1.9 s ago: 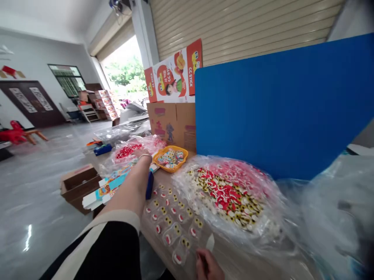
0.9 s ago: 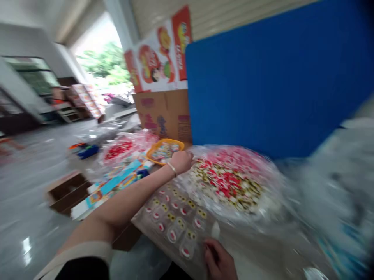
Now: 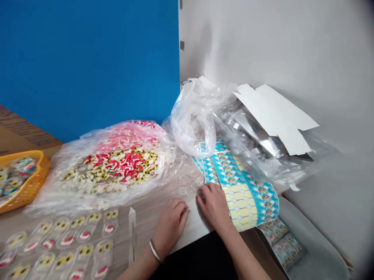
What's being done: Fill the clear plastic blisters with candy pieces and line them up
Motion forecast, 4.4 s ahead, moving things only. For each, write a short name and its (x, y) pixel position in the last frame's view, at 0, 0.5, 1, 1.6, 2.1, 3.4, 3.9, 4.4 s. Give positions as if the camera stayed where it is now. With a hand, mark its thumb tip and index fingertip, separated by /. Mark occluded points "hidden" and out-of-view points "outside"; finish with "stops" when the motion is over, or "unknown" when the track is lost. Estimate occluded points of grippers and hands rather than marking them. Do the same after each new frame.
left hand: (186, 210)/(188, 212) (175, 209)/(176, 201) (198, 208)/(198, 201) (198, 209)/(197, 203) (197, 210)/(196, 205) (191, 207)/(195, 206) (144, 201)/(140, 188) (99, 220)/(106, 213)
right hand: (201, 196)/(201, 192) (189, 205)/(190, 200) (231, 191)/(228, 187) (273, 164)/(270, 162) (283, 147)/(279, 145) (193, 130)/(192, 129) unknown

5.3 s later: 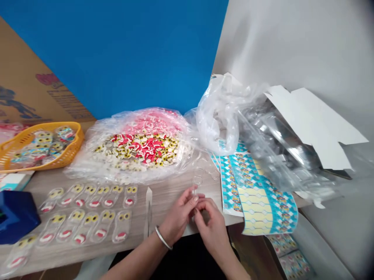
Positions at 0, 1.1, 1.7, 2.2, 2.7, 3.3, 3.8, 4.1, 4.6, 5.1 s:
clear plastic blister tray: (196, 189) (150, 181) (154, 181) (152, 180) (159, 183) (150, 181) (166, 188) (175, 191) (180, 190) (186, 186)
yellow candy eyes: hidden (158, 161) (152, 176) (150, 173) (158, 176) (149, 175) (167, 182) (175, 184) (181, 185) (187, 181)
red and white candy mouth: hidden hidden hidden hidden hidden (161, 155) (165, 194) (174, 196) (179, 195) (185, 191)
left hand: (199, 197)/(198, 188) (145, 175)/(151, 172) (154, 175)/(157, 176) (152, 172)/(156, 170) (160, 175)/(162, 175) (148, 173)/(150, 173) (166, 181)/(170, 180) (175, 183)/(177, 182) (182, 185)/(181, 183) (189, 181)/(186, 180)
right hand: (199, 208)/(197, 214) (159, 161)/(158, 161) (162, 160)/(161, 162) (157, 174)/(155, 176) (167, 176)/(164, 176) (164, 156)/(161, 158) (169, 194)/(166, 198) (196, 183)/(196, 180) (216, 158)/(213, 158) (227, 136)/(224, 138)

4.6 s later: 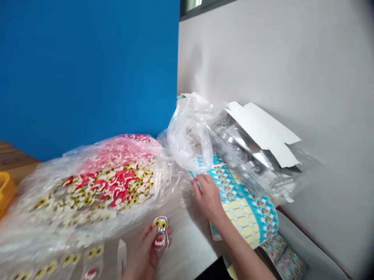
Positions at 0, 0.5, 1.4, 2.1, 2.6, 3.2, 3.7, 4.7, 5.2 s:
clear plastic blister tray: (161, 233) (167, 224) (163, 217) (168, 243) (164, 260) outside hidden hidden hidden
clear plastic blister tray: hidden hidden hidden hidden hidden hidden (183, 215) (127, 222) (126, 225)
clear plastic blister lid: hidden (198, 154) (187, 217) (183, 232) (165, 259) outside hidden hidden hidden
yellow candy eyes: (161, 225) (167, 217) (162, 210) (167, 234) (163, 248) outside hidden hidden hidden
red and white candy mouth: (160, 240) (167, 231) hidden hidden (166, 270) hidden hidden hidden hidden
left hand: (162, 225)/(161, 221) (169, 216)/(167, 214) (175, 214)/(162, 203) (169, 240)/(169, 224) (170, 269)/(169, 236) outside outside (125, 211)/(125, 209) (120, 212)/(130, 207)
right hand: (194, 181)/(191, 180) (201, 153)/(199, 155) (192, 226)/(190, 230) (184, 227)/(181, 219) (169, 247)/(162, 241) outside (175, 228)/(174, 225) (144, 189)/(142, 192) (127, 218)/(123, 218)

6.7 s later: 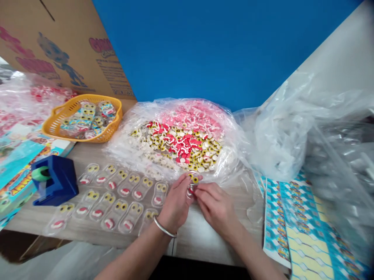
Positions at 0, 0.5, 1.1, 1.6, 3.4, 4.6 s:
clear plastic blister tray: (192, 187) (227, 212) (237, 214) (249, 220) hidden (181, 203)
clear plastic blister lid: hidden (275, 219) (266, 210) (271, 245) hidden (188, 205)
yellow candy eyes: (194, 180) (234, 207) (243, 209) (256, 216) hidden (189, 197)
red and white candy mouth: (191, 191) (224, 218) (237, 221) (250, 230) hidden (180, 208)
left hand: (194, 177)/(197, 174) (232, 205)/(234, 203) (241, 207)/(243, 205) (249, 204)/(255, 211) unknown
right hand: (200, 195)/(192, 193) (232, 239)/(225, 226) (266, 225)/(260, 220) (282, 230)/(272, 232) (230, 199)/(229, 198) (268, 211)/(265, 210)

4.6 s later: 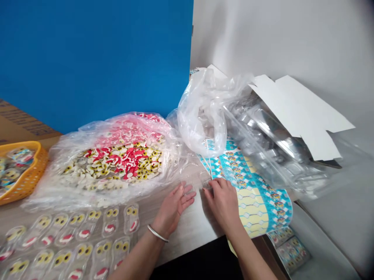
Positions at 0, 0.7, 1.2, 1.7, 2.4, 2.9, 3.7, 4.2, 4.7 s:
clear plastic blister tray: (206, 184) (145, 198) (128, 199) (129, 200) (131, 201) (135, 200) (126, 198) (120, 200) (138, 206)
yellow candy eyes: hidden hidden hidden (122, 189) (119, 193) (125, 191) (116, 191) (110, 192) (128, 201)
red and white candy mouth: hidden hidden hidden hidden hidden hidden hidden (134, 172) (138, 212)
left hand: (185, 185)/(186, 181) (142, 189)/(145, 185) (123, 189)/(130, 185) (122, 188)/(137, 186) (126, 189)/(140, 188) unknown
right hand: (207, 187)/(207, 188) (156, 197)/(153, 198) (149, 168)/(149, 168) (135, 192)/(130, 192) (137, 193)/(131, 191) (139, 196)/(138, 196) (150, 172)/(148, 173) (137, 174)/(133, 175) (146, 221)/(141, 217)

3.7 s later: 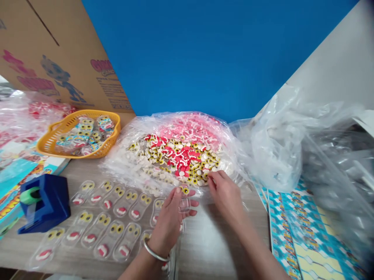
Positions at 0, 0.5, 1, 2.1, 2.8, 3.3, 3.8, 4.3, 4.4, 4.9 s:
clear plastic blister tray: (185, 198) (178, 197) (200, 215) (234, 248) (207, 232) (190, 212) (194, 218) stops
clear plastic blister tray: hidden hidden hidden hidden hidden hidden (308, 233) (228, 201) (215, 207) (199, 195)
clear plastic blister lid: hidden hidden hidden (243, 264) (207, 232) (190, 212) (194, 218) stops
yellow candy eyes: (185, 191) (178, 189) (203, 211) (246, 245) (213, 229) (198, 211) (211, 216) hidden hidden hidden
red and white candy mouth: hidden (190, 172) (198, 221) (232, 256) (205, 240) (198, 231) (193, 223) stops
left hand: (181, 188)/(187, 189) (175, 187)/(181, 188) (203, 207)/(207, 208) (230, 226)/(246, 244) (213, 248)/(206, 227) (195, 233)/(197, 223) (246, 252)/(242, 236) (227, 208)/(219, 192) (213, 200)/(206, 185) (202, 199)/(198, 182)
right hand: (209, 180)/(205, 179) (194, 176)/(190, 175) (208, 238)/(199, 228) (254, 249)/(254, 256) (213, 226)/(212, 220) (203, 212)/(202, 208) (306, 237)/(301, 237) (230, 223)/(227, 232) (224, 207)/(218, 212) (199, 195)/(199, 199)

